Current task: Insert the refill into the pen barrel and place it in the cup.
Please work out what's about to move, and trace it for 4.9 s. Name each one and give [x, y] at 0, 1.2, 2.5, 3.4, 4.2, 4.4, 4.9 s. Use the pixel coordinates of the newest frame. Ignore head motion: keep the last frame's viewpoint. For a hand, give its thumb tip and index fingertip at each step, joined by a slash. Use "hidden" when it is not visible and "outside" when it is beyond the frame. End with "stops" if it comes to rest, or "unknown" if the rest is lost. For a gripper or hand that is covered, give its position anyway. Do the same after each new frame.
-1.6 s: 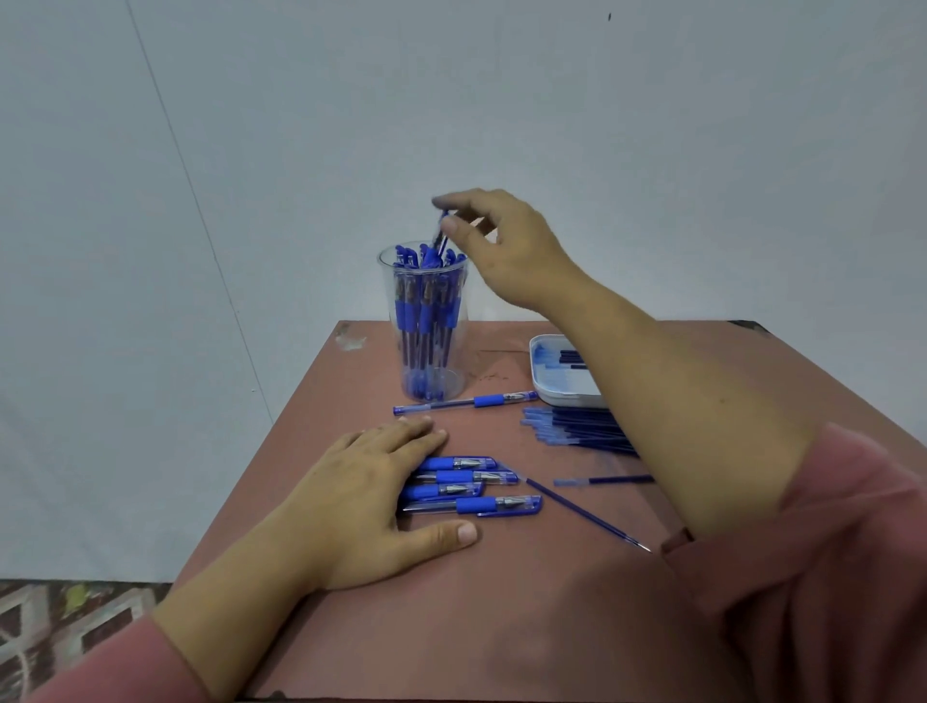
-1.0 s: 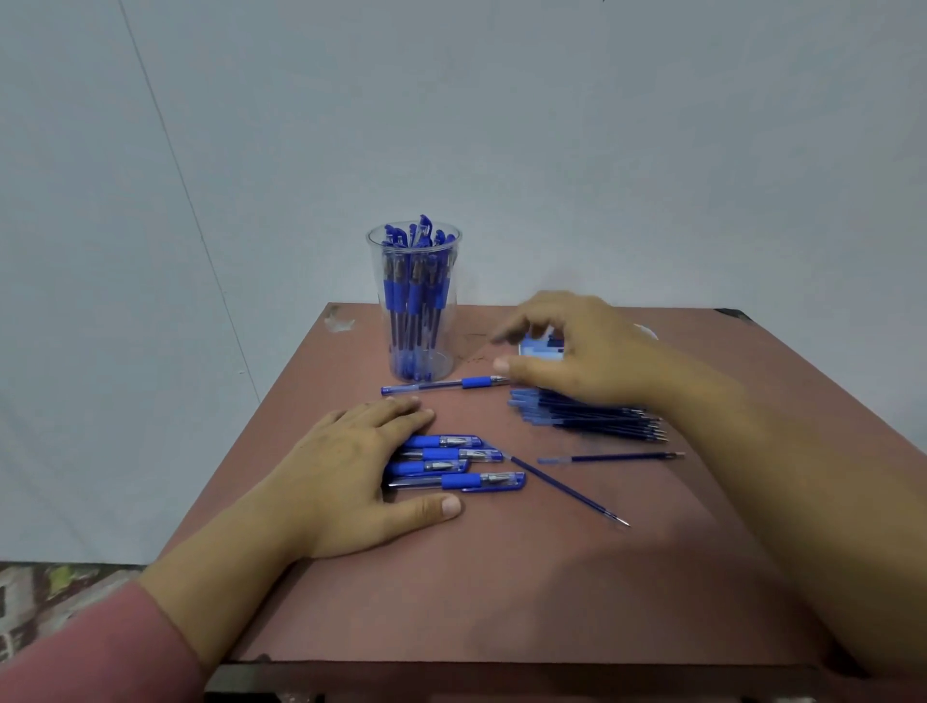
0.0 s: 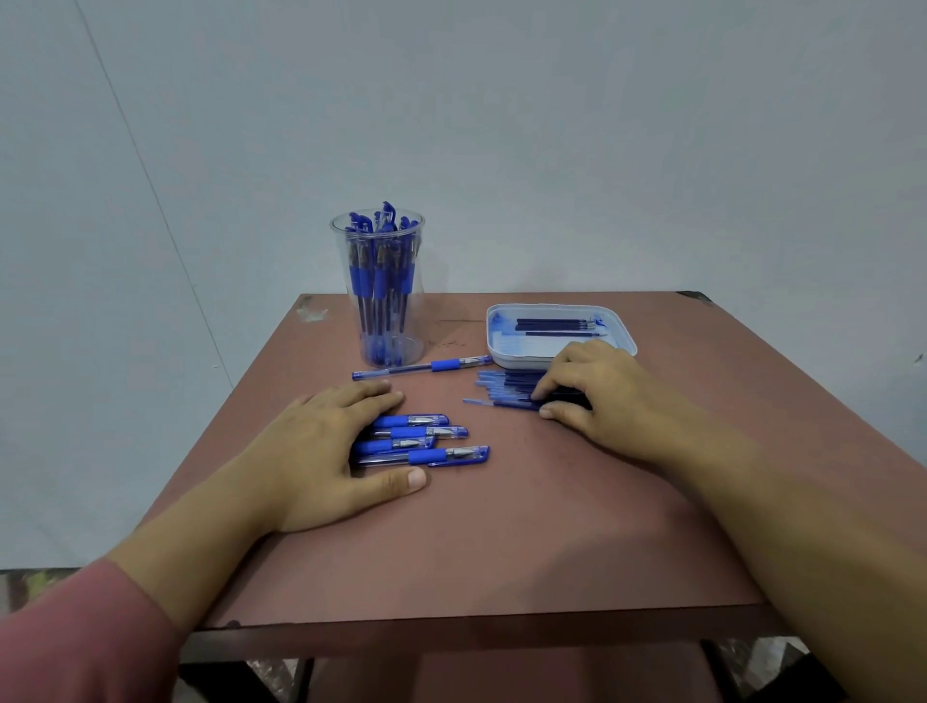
clear pen with blue grip: [423, 367] [429, 350] [441, 372] [420, 376] stops
clear pen cap with blue clip: [477, 361] [479, 343] [497, 369] [500, 412] stops
left hand: [419, 475]/[407, 387] [416, 425]/[405, 359] [458, 381]/[466, 370] [447, 392]/[446, 378] [448, 384]/[469, 357] [445, 380]/[465, 359] [441, 383]/[456, 362]
right hand: [539, 408]/[528, 398] [464, 341]/[467, 340] [490, 371]/[482, 363] [481, 406]/[483, 402] [481, 373]/[473, 369] [480, 372]/[473, 364] [477, 381]/[472, 371]

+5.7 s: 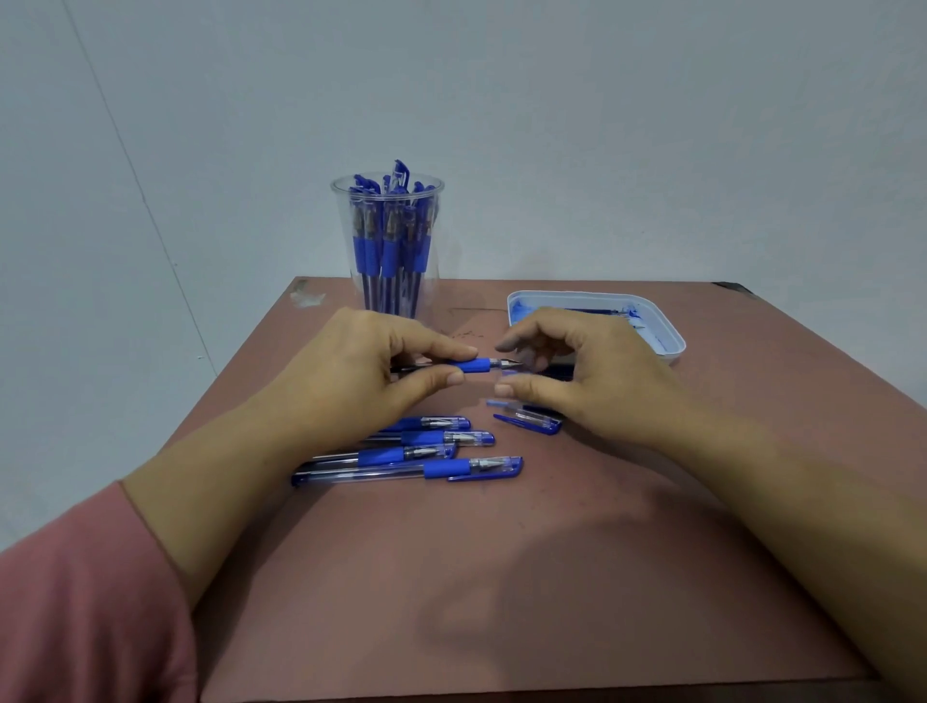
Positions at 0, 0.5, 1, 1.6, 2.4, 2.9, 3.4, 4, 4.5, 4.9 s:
clear pen with blue grip: [442, 367] [438, 364] [406, 344] [408, 347] [444, 362] [430, 356] [424, 354] [424, 353] [425, 352] [427, 342]
silver cone pen tip: [505, 364] [503, 361] [486, 397] [486, 405] stops
blue ink refill: hidden hidden hidden hidden [510, 357] [563, 345] [566, 368] hidden hidden hidden
blue ink refill: [582, 322] [582, 322] [582, 322] [582, 322] [582, 322] [582, 322] [582, 322] [572, 323] [569, 305] [546, 338]
left hand: [461, 373]/[480, 346] [461, 374]/[483, 346] [429, 353]/[450, 329] [430, 356]/[447, 332] [463, 367]/[482, 343] [448, 362]/[467, 340] [444, 360]/[459, 337] [444, 359]/[458, 335] [445, 357]/[463, 333] [449, 346]/[461, 321]
right hand: [491, 380]/[496, 357] [498, 357]/[490, 359] [485, 401]/[470, 384] [492, 385]/[466, 373] [524, 360]/[507, 351] [568, 345]/[555, 342] [570, 365]/[558, 354] [573, 330]/[561, 320] [570, 309]/[567, 306] [543, 345]/[532, 337]

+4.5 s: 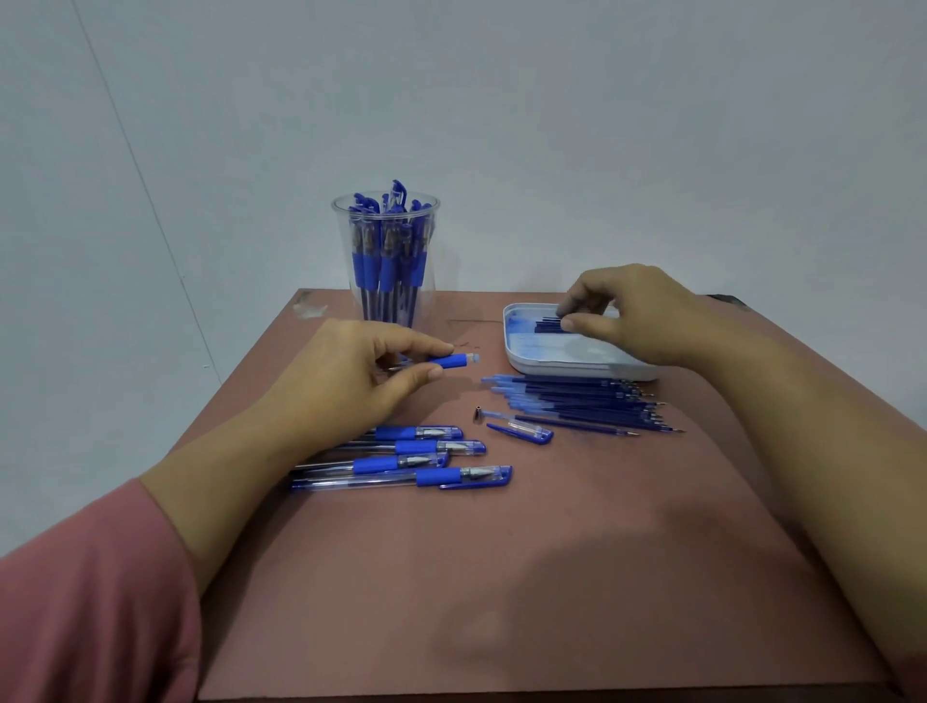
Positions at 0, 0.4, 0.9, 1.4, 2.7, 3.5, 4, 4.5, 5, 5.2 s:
silver cone pen tip: [478, 416] [478, 416] [478, 416] [478, 416] [478, 416] [478, 416] [480, 413] [518, 359] [489, 364] [489, 365]
blue ink refill: [559, 319] [531, 352] [523, 354] [532, 364] [487, 365] [487, 367] [476, 358] [480, 359] hidden hidden
right hand: [562, 322]/[559, 319] [532, 358]/[522, 350] [533, 358]/[527, 356] [525, 386]/[521, 361] [519, 428]/[524, 415] [524, 427]/[511, 417] [474, 407]/[461, 384] [517, 361]/[516, 356] [491, 364]/[485, 367] [488, 374]/[484, 355]

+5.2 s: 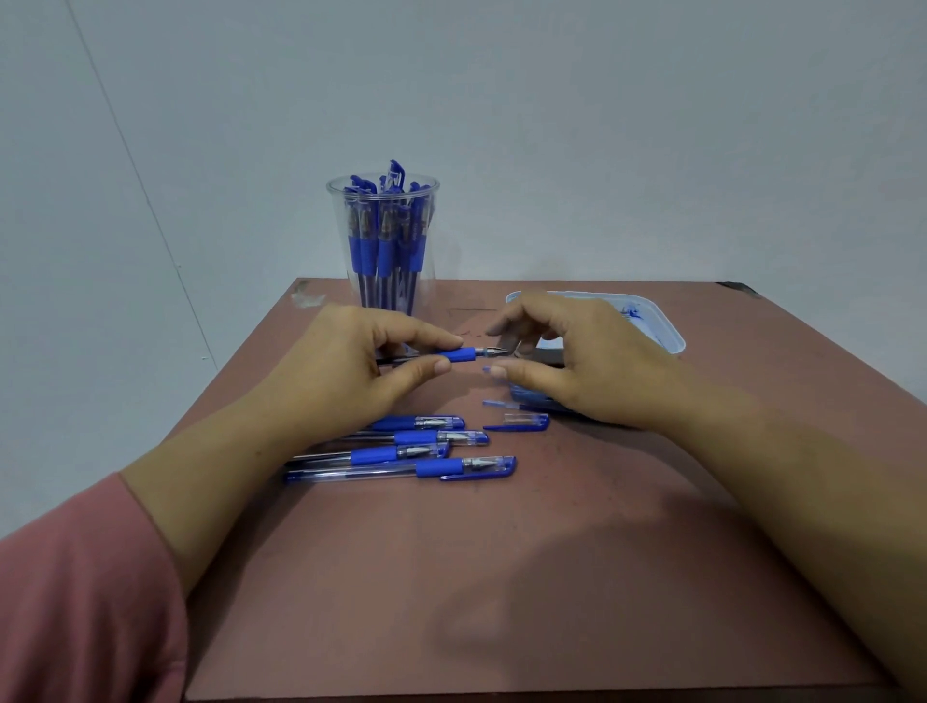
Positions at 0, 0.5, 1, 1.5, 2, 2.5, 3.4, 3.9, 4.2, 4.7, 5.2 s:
clear pen with blue grip: [427, 357] [429, 357] [430, 356] [421, 349] [424, 353] [447, 360] [537, 317] [585, 302] [591, 304] [554, 176] [438, 126]
clear pen cap with blue clip: [520, 422] [520, 422] [520, 422] [520, 422] [534, 353] [511, 353] [604, 295] [646, 298] [652, 300] [630, 184] [494, 75]
left hand: [448, 364]/[469, 339] [450, 364]/[468, 338] [452, 361]/[471, 336] [444, 354]/[463, 331] [447, 362]/[465, 337] [457, 364]/[470, 343] [483, 500]/[454, 340] [484, 498]/[457, 362] [480, 498]/[457, 362] [443, 387]/[397, 348] [392, 330]/[349, 250]
right hand: [490, 361]/[487, 342] [490, 348]/[495, 358] [490, 362]/[486, 340] [505, 397]/[502, 372] [517, 367]/[516, 360] [490, 359]/[484, 346] [585, 298]/[580, 294] [628, 298]/[629, 297] [634, 294]/[634, 296] [614, 181]/[613, 174] [493, 77]/[479, 54]

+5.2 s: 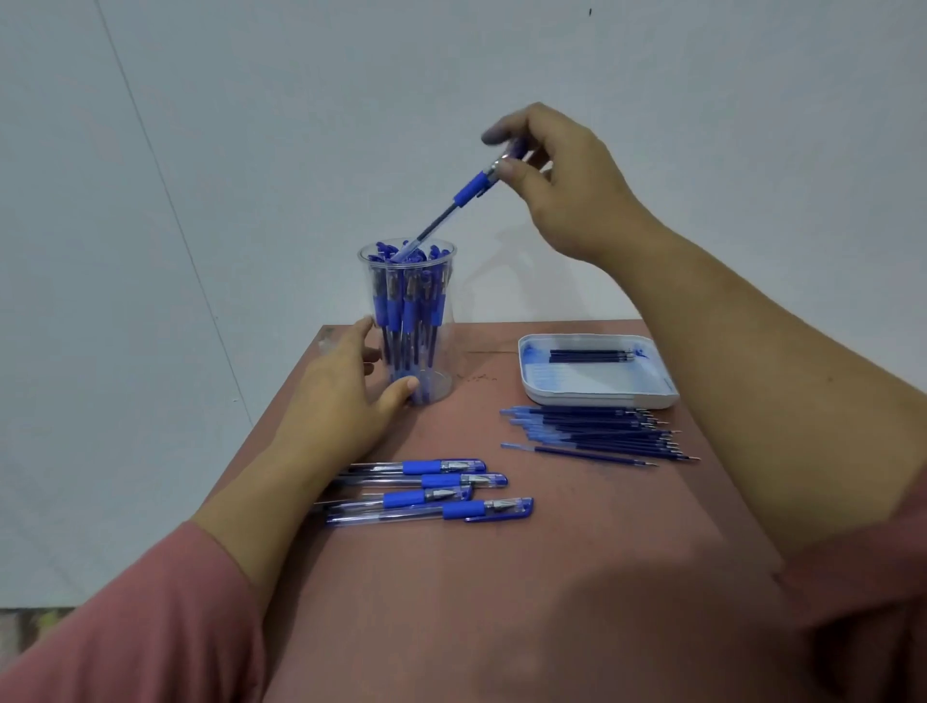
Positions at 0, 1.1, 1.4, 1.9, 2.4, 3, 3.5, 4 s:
clear pen with blue grip: [403, 468] [403, 468] [421, 464] [481, 404] [477, 408] [476, 415] [450, 420] [456, 421]
clear pen cap with blue clip: [463, 467] [463, 467] [459, 460] [533, 393] [537, 397] [538, 398] [538, 468] [540, 474]
left hand: [415, 378]/[375, 307] [462, 553]/[448, 413] [471, 550]/[454, 411] [510, 458]/[506, 375] [515, 414]/[512, 390] [495, 417]/[516, 401] [487, 425]/[499, 398] [491, 431]/[506, 400]
right hand: [501, 164]/[489, 146] [475, 441]/[473, 442] [451, 456]/[447, 451] [535, 385]/[528, 388] [538, 402]/[523, 381] [553, 391]/[541, 389] [538, 462]/[537, 456] [510, 413]/[517, 427]

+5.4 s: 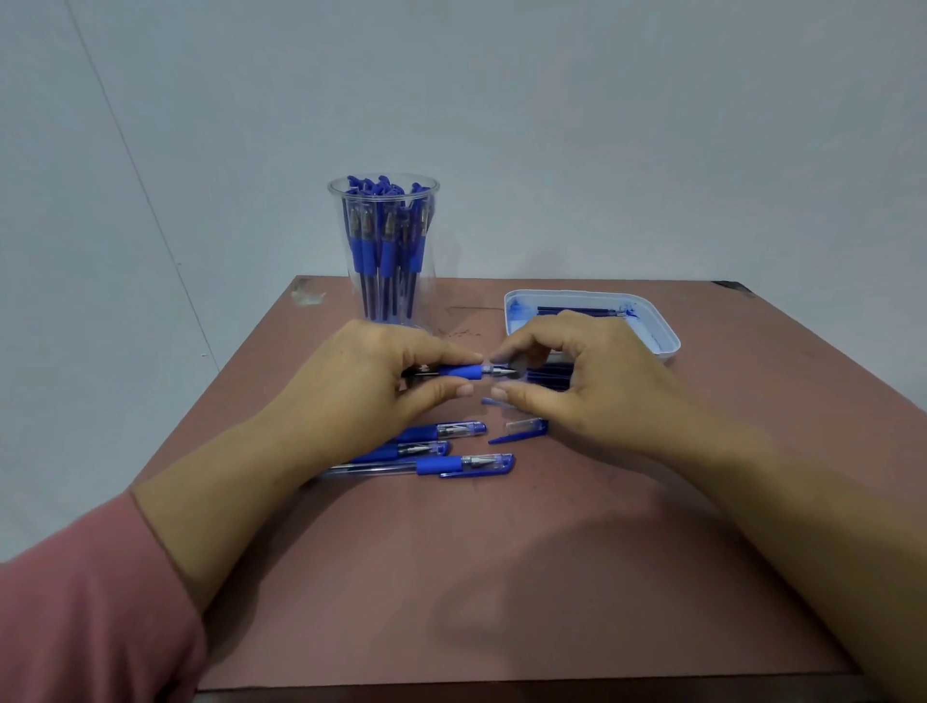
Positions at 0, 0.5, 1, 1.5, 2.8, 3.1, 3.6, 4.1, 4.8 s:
clear pen with blue grip: [433, 373] [420, 358] [407, 360] [424, 363] [404, 352] [403, 353] [400, 351] [407, 354] [407, 355]
silver cone pen tip: [500, 371] [517, 354] [496, 412] stops
blue ink refill: hidden hidden hidden [494, 362] [570, 370] [566, 371] hidden hidden hidden
left hand: [476, 383]/[494, 351] [460, 367]/[470, 340] [444, 371]/[454, 342] [466, 373]/[479, 343] [443, 362]/[451, 341] [441, 362]/[452, 343] [439, 360]/[446, 340] [441, 363]/[451, 342] [446, 362]/[455, 343]
right hand: [488, 388]/[488, 368] [504, 363]/[503, 353] [498, 400]/[470, 402] [507, 360]/[507, 362] [580, 370]/[575, 370] [573, 373]/[569, 364] [581, 312]/[568, 301] [574, 322]/[571, 323] [567, 336]/[552, 325]

